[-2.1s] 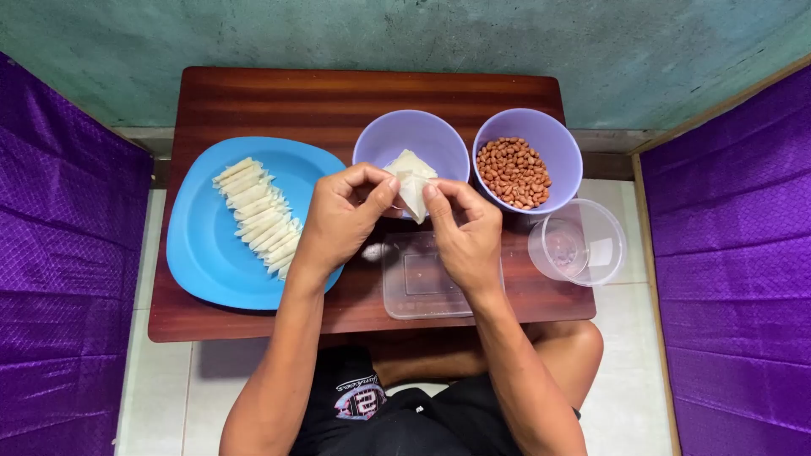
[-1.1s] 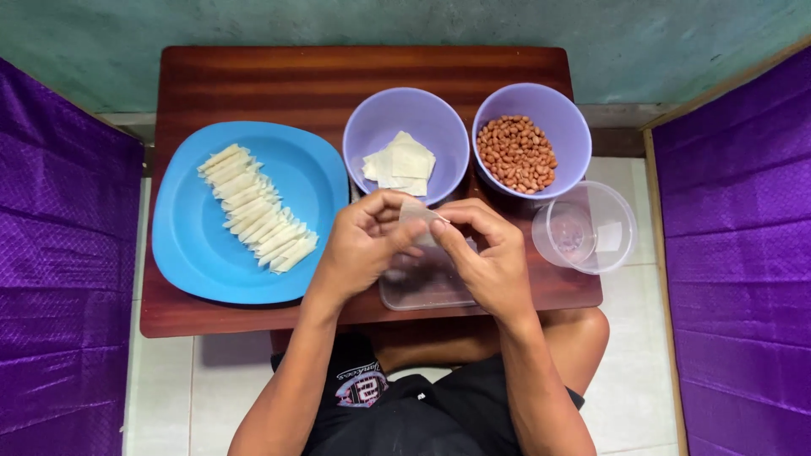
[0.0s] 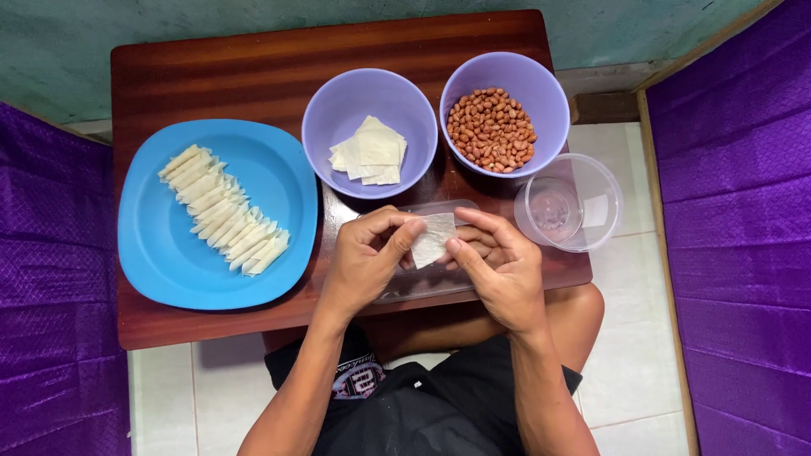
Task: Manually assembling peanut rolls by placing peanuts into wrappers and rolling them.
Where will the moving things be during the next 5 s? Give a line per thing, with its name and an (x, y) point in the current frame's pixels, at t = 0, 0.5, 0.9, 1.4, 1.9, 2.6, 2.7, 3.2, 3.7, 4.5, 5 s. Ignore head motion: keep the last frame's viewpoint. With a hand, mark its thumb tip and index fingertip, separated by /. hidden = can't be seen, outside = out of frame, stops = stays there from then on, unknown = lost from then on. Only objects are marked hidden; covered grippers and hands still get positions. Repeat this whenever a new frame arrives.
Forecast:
left hand: (424, 224)/(430, 224) (422, 245)/(427, 234) (424, 242)/(422, 212) (403, 247)/(408, 237) (411, 256)/(408, 246) (414, 253)/(410, 245) (416, 252)/(411, 243) (470, 115)/(468, 92) (463, 120)/(465, 106) stops
right hand: (453, 244)/(457, 208) (442, 262)/(441, 252) (441, 258)/(445, 239) (437, 254)/(434, 250) (431, 256)/(435, 259) (430, 256)/(433, 257) (439, 254)/(440, 256) (473, 148)/(474, 102) (498, 109)/(498, 108) (484, 137)/(482, 114) (539, 94)/(522, 92)

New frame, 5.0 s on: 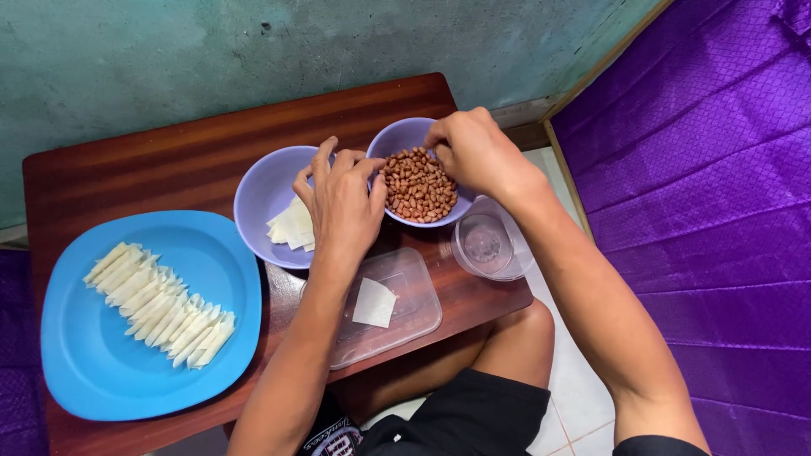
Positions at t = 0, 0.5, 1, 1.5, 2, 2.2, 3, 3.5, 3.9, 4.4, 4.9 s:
left hand: (380, 178)/(382, 169) (379, 179)/(380, 169) (379, 181)/(374, 161) (362, 333)/(361, 326) (361, 329)/(360, 325) (361, 328)/(360, 325) (365, 333)/(362, 327) (365, 329)/(363, 324) (367, 325)/(361, 326) (367, 325)/(360, 328) (361, 332)/(357, 320)
right hand: (442, 147)/(427, 148) (430, 181)/(432, 179) (422, 266)/(412, 255) (375, 326)/(370, 325) (372, 326)/(365, 322) (376, 326)/(373, 324) (371, 320)/(368, 318) (368, 320)/(367, 319) (371, 323)/(367, 321) (373, 328)/(367, 326) (366, 324)/(364, 321)

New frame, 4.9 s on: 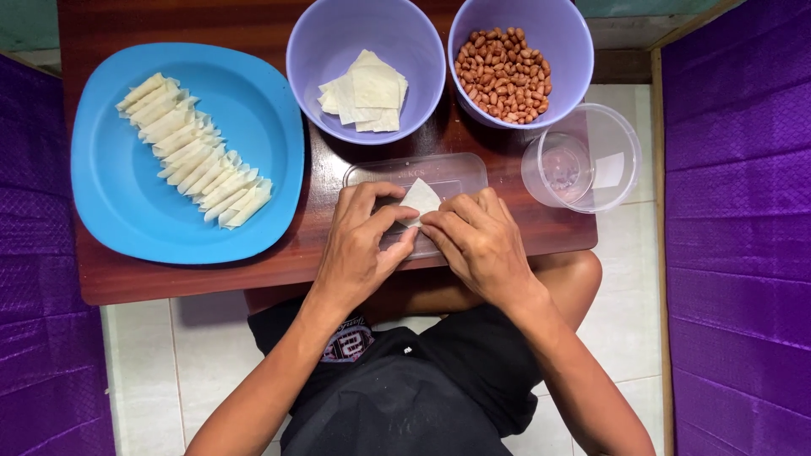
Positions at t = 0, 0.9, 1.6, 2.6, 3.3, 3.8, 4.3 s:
left hand: (416, 230)/(415, 217) (419, 221)/(417, 218) stops

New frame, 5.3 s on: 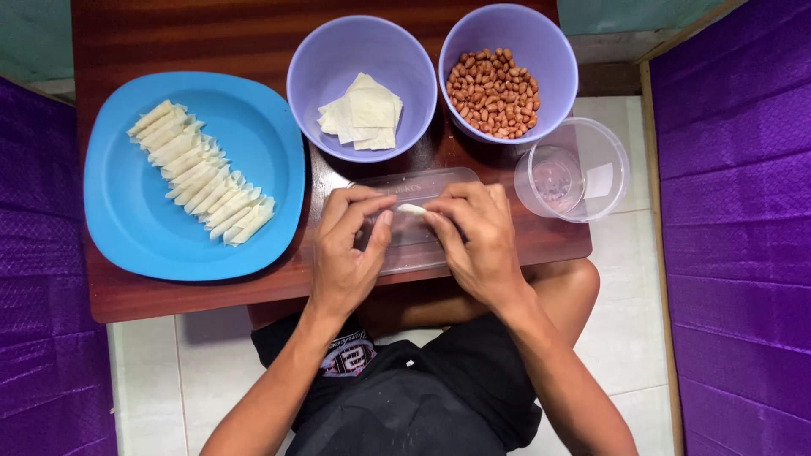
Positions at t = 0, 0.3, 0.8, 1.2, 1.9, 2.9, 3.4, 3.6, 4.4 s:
thin white pastry wrapper: (413, 209) (427, 230) (419, 222) (418, 220) (415, 223) (430, 235) (447, 224) (447, 223) (432, 229)
left hand: (389, 215)/(398, 201) (427, 239)/(429, 219) (425, 235)/(423, 222) (429, 233)/(426, 225) (432, 237)/(417, 228) (433, 242)/(433, 220) (444, 242)/(442, 228) (452, 240)/(450, 241) (445, 235)/(444, 221)
right hand: (426, 211)/(423, 211) (429, 230)/(417, 235) (441, 221)/(425, 217) (429, 228)/(425, 222) (433, 235)/(419, 227) (439, 242)/(425, 247) (453, 226)/(434, 230) (456, 224)/(440, 232) (440, 236)/(426, 244)

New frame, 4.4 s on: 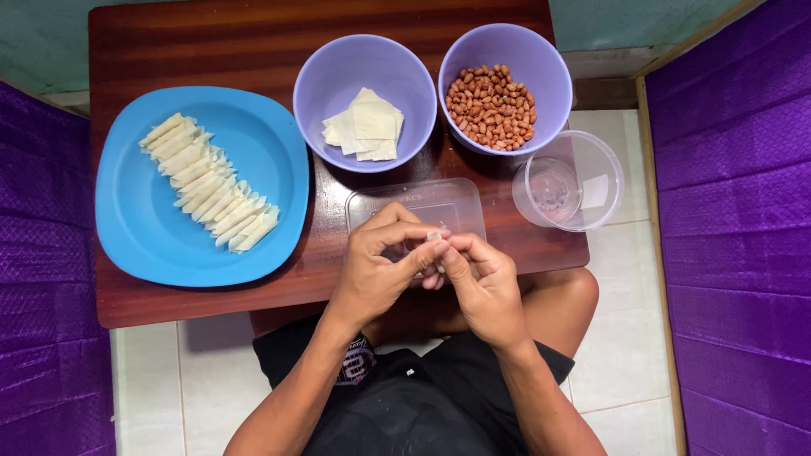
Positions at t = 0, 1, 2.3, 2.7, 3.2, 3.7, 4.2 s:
thin white pastry wrapper: (433, 241) (431, 249) (207, 249) (219, 247) (218, 245) (212, 246) hidden
left hand: (446, 246)/(446, 232) (410, 223)/(413, 223) (164, 262)/(153, 249) (193, 255)/(189, 251) (191, 254)/(190, 251) (187, 252)/(179, 244) (272, 196)/(273, 185)
right hand: (442, 248)/(428, 255) (442, 253)/(426, 252) (191, 233)/(204, 238) (199, 233)/(213, 233) (195, 231)/(205, 232) (200, 236)/(200, 235) (347, 150)/(352, 141)

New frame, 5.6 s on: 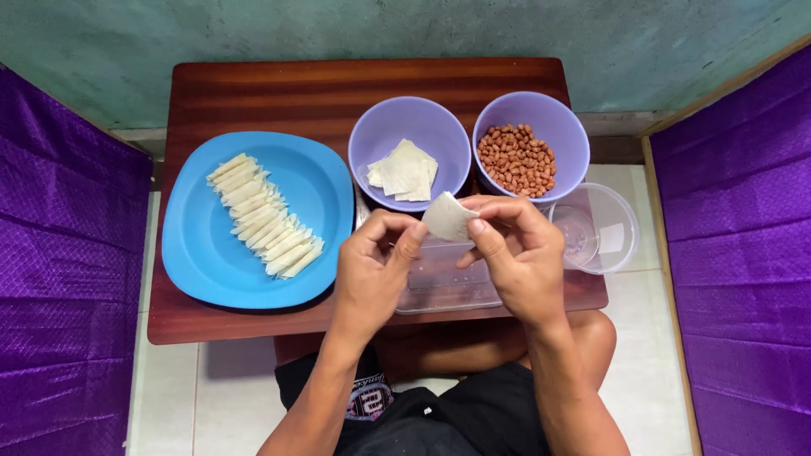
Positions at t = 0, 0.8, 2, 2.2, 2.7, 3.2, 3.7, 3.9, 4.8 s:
thin white pastry wrapper: (447, 218) (457, 263) (442, 246) (425, 245) (394, 239) (458, 258) (446, 254) (446, 259) (456, 262)
thin white pastry wrapper: hidden hidden (454, 244) (462, 249) (396, 172) stops
left hand: (423, 230)/(426, 229) (458, 264)/(458, 258) (446, 256)/(450, 253) (414, 245)/(421, 246) (395, 242)/(395, 232) (438, 257)/(446, 240) (444, 270)/(443, 260) (447, 274)/(443, 264) (501, 149)/(501, 119)
right hand: (473, 219)/(475, 215) (475, 259)/(487, 212) (459, 270)/(461, 259) (485, 251)/(485, 241) (472, 190)/(474, 169) (475, 258)/(471, 252) (463, 261)/(460, 256) (464, 262)/(456, 259) (507, 186)/(501, 143)

